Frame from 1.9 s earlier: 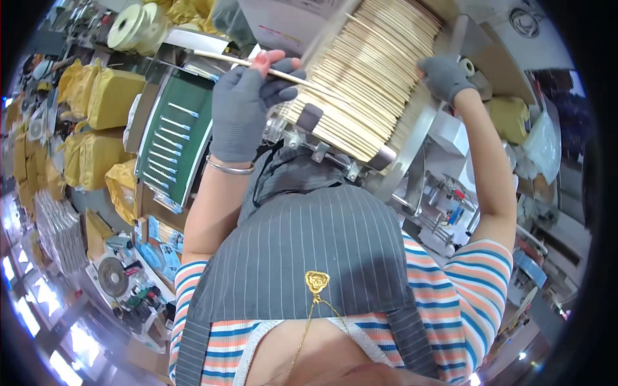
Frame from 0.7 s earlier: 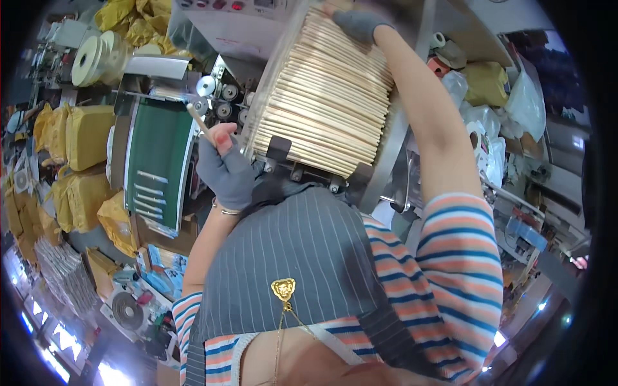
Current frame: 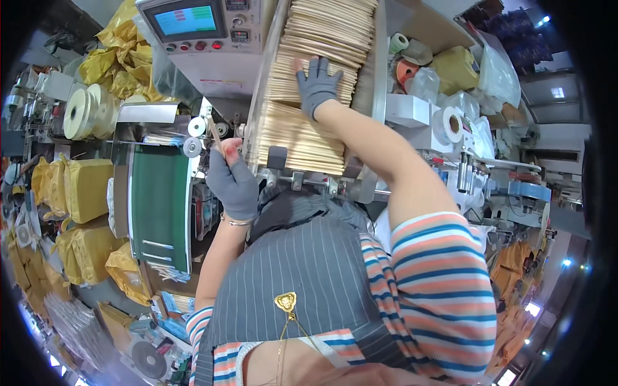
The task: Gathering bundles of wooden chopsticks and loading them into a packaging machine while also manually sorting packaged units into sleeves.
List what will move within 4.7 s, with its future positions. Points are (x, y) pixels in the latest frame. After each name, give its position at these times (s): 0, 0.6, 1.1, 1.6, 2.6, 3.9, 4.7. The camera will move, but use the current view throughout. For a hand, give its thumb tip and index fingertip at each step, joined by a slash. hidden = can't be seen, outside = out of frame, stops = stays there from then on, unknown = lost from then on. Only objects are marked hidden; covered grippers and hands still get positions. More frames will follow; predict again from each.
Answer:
pair of bare wooden chopsticks: (217, 138) (206, 152) (203, 158) (206, 151) (212, 138) (244, 329) hidden
bundle of wrapped chopsticks: hidden hidden hidden hidden hidden (190, 316) (166, 276)
left hand: (228, 145)/(236, 141) (220, 152)/(227, 149) (218, 154)/(224, 153) (222, 149)/(228, 148) (225, 145)/(231, 142) (234, 332)/(231, 327) (172, 283)/(176, 286)
right hand: (304, 98)/(301, 61) (401, 53)/(395, 47) outside (324, 90)/(321, 83) (336, 145)/(339, 143) (233, 288)/(232, 285) (174, 263)/(170, 244)

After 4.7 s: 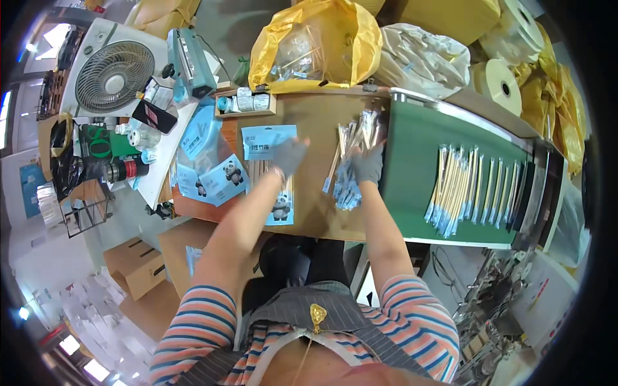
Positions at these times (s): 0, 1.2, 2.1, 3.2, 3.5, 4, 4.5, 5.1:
bundle of wrapped chopsticks: (351, 162) (290, 238) (244, 283) (265, 268) (255, 285) (243, 304) (260, 287) (246, 306)
blue panda-print plastic bag: (224, 180) (224, 180) (219, 174) (211, 240) (226, 248) (224, 254) (239, 258) (241, 265)
left hand: (309, 143)/(296, 143) (313, 224)/(321, 207) (221, 172)/(219, 168) (252, 244)/(250, 237) (253, 257)/(253, 251) (245, 255)/(251, 249) (272, 252)/(270, 238) (272, 286)/(280, 266)
right hand: (349, 151)/(380, 146) (299, 221)/(319, 182) (269, 240)/(269, 233) (264, 218)/(263, 211) (263, 240)/(258, 228) (265, 283)/(266, 250) (274, 259)/(276, 238) (263, 283)/(278, 253)

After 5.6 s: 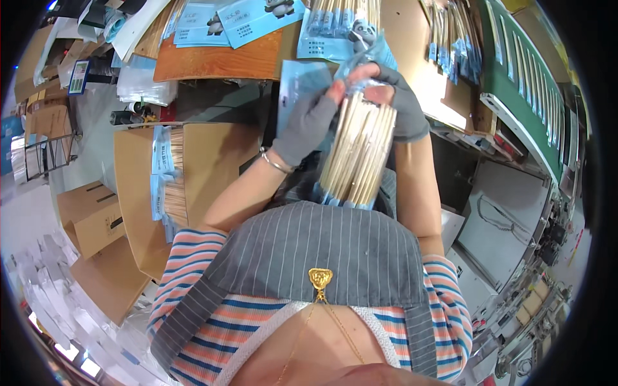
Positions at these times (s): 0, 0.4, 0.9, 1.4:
blue panda-print plastic bag: (314, 84) (301, 74) (290, 57) (334, 64)
left hand: (343, 89)/(347, 92) (336, 64)/(330, 60) (367, 86)/(368, 77) (323, 101)/(326, 100)
right hand: (374, 94)/(347, 77) (373, 96)/(353, 55) (358, 93)/(342, 81) (372, 86)/(357, 78)

